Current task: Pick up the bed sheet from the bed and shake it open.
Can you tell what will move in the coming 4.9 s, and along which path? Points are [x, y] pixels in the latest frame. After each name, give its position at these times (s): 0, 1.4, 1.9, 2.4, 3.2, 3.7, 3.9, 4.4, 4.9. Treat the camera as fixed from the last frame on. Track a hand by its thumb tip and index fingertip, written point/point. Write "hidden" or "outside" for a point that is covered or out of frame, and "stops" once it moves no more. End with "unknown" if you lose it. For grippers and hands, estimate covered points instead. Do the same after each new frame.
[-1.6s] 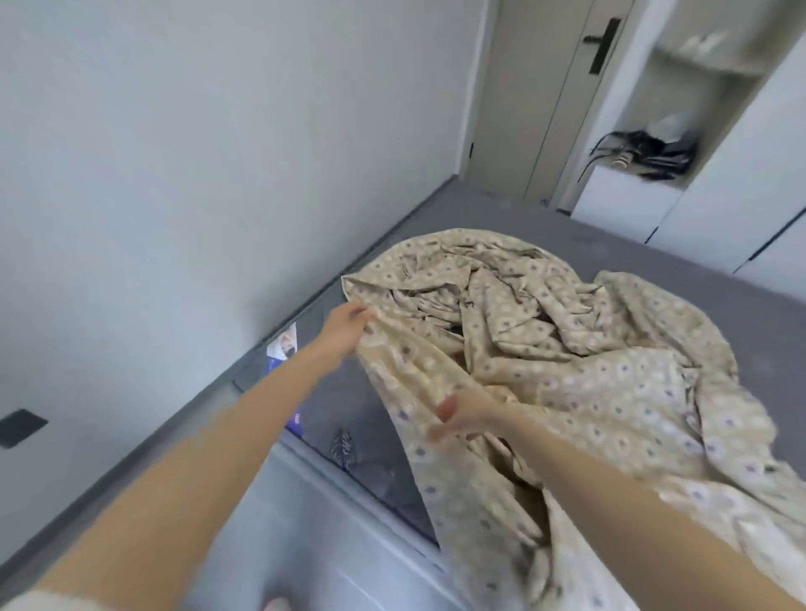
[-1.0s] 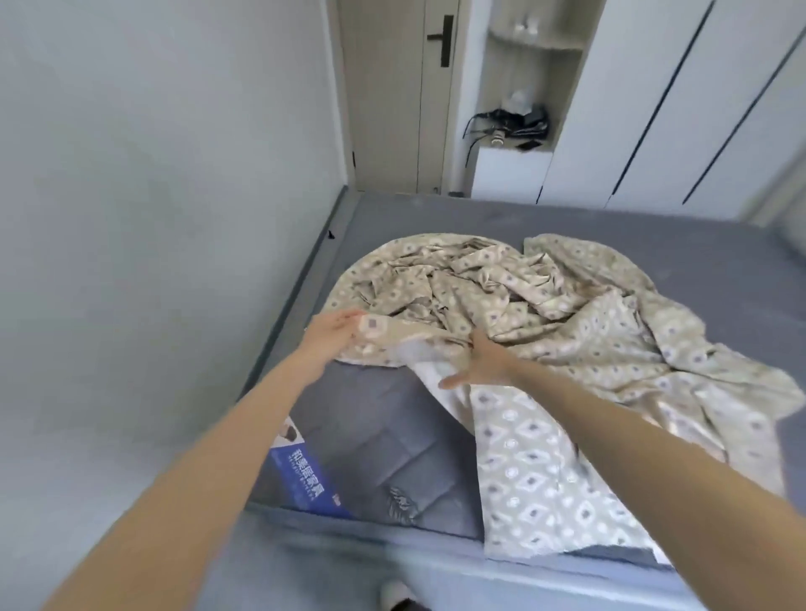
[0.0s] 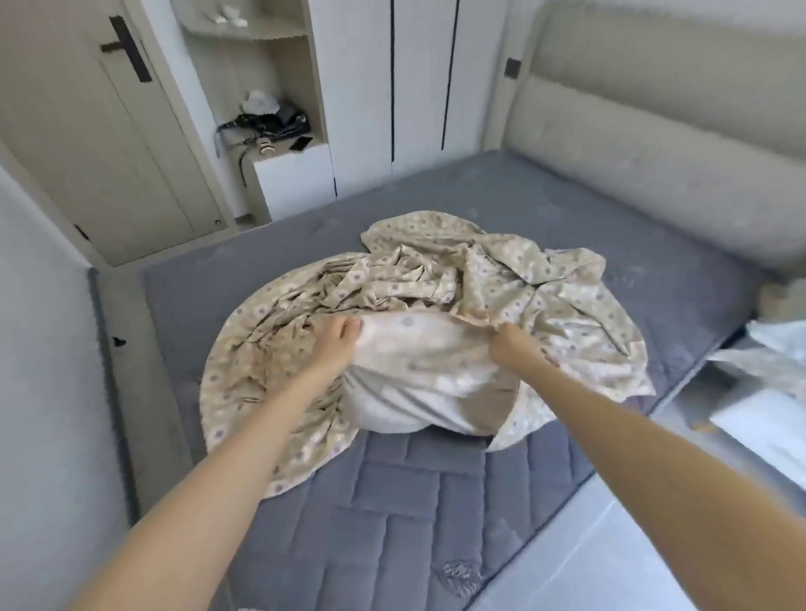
beige patterned bed sheet with pale underside: [504, 334] [515, 495] [495, 487] [443, 475] [423, 502] [412, 497] [408, 508] [408, 524] [430, 438]
left hand: [356, 317]/[357, 329] [366, 569]/[373, 523] [358, 520]/[380, 514] [309, 538]/[310, 538] outside/[300, 573] [273, 599]/[273, 572] outside/[280, 584] [271, 609]/[291, 609] [316, 459]/[335, 454]
right hand: [499, 341]/[496, 342] outside outside outside outside outside outside outside [429, 581]/[432, 551]

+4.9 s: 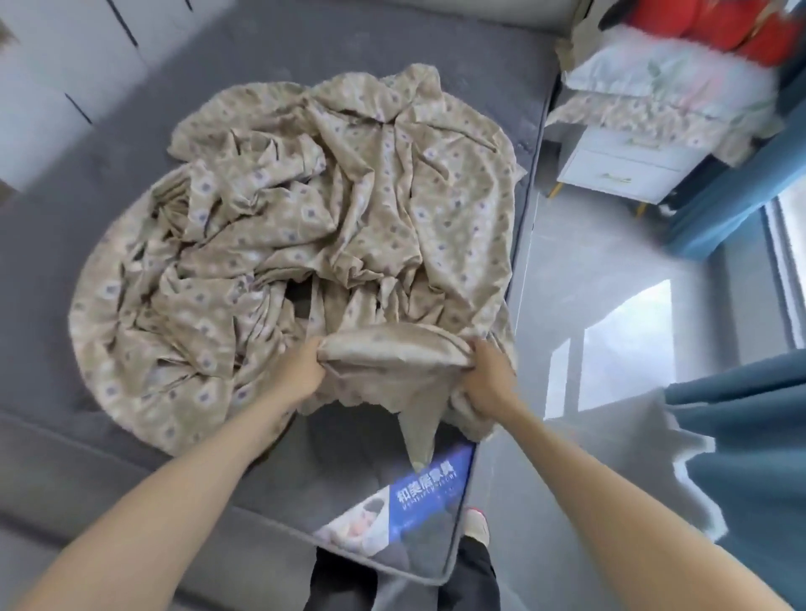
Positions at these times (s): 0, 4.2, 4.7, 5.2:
beige patterned bed sheet with pale underside: [409, 271] hidden hidden outside
beige diamond-patterned duvet cover: [189, 290] hidden hidden outside

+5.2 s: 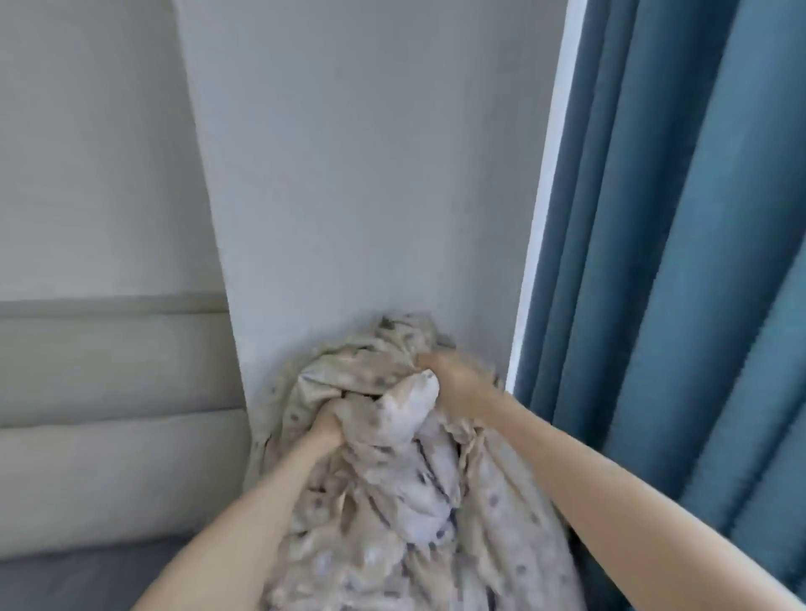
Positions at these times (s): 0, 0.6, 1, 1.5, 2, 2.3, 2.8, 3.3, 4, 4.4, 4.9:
beige patterned bed sheet with pale underside: [422, 460] [410, 493] [414, 541] [428, 559] [429, 525] [431, 540] [431, 540] [431, 540] [435, 531] [432, 517] [444, 510]
beige diamond-patterned duvet cover: [334, 554] [315, 603] outside outside outside outside outside outside [329, 579] [325, 531] [304, 507]
left hand: [346, 413]/[345, 407] [344, 425]/[341, 358] [362, 479]/[378, 430] [384, 487]/[383, 445] [363, 449]/[373, 425] [332, 458]/[339, 427] [295, 508]/[307, 480] [338, 453]/[341, 439] [343, 436]/[324, 403] [302, 388]/[316, 382] [216, 338]/[230, 315]
right hand: [427, 386]/[422, 382] [432, 446]/[420, 356] [441, 496]/[425, 424] [437, 488]/[436, 457] [442, 443]/[436, 427] [438, 438]/[427, 415] [445, 473]/[435, 439] [436, 419]/[429, 398] [404, 418]/[404, 388] [394, 395]/[391, 375] [382, 384]/[379, 378]

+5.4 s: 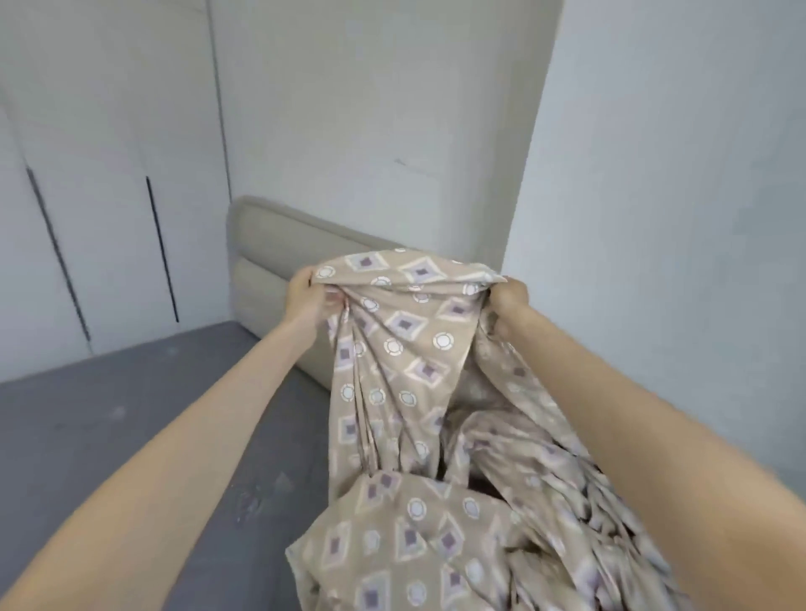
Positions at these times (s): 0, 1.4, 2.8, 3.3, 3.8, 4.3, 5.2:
beige diamond-patterned duvet cover: [403, 454] [239, 485] [294, 422] [220, 307] [230, 477] [235, 501] [193, 391]
left hand: [320, 282]/[332, 272] [221, 406]/[222, 391] [250, 288]/[259, 286] [125, 198]/[129, 189] [242, 407]/[240, 381] [303, 572]/[348, 492] [178, 263]/[174, 252]
right hand: [498, 292]/[484, 290] [280, 418]/[297, 421] [369, 373]/[372, 382] [198, 159]/[189, 147] [302, 406]/[305, 402] [356, 537]/[368, 532] [221, 256]/[213, 254]

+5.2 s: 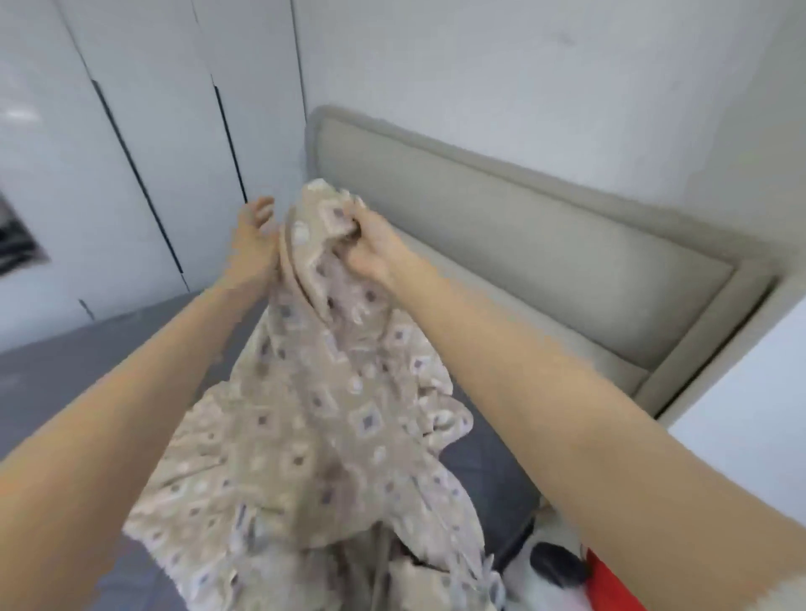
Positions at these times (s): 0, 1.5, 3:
beige patterned bed sheet with pale underside: hidden [295, 465] [351, 361]
beige diamond-patterned duvet cover: [327, 435] hidden [127, 479]
left hand: [282, 223]/[273, 204] [160, 376]/[167, 365] [338, 358]/[288, 327]
right hand: [341, 212]/[333, 212] [199, 309]/[221, 291] [318, 267]/[300, 269]

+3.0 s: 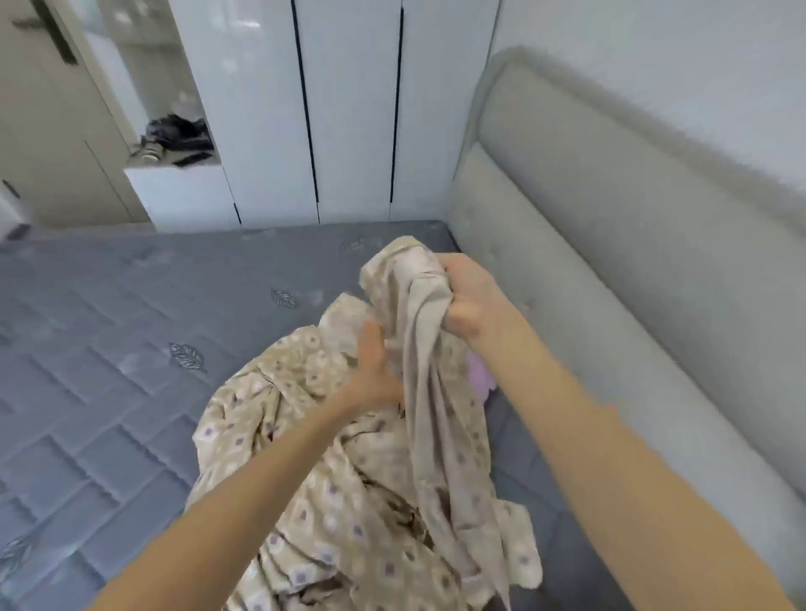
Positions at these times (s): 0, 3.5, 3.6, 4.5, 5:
beige patterned bed sheet with pale underside: [428, 403] hidden [323, 278] outside outside

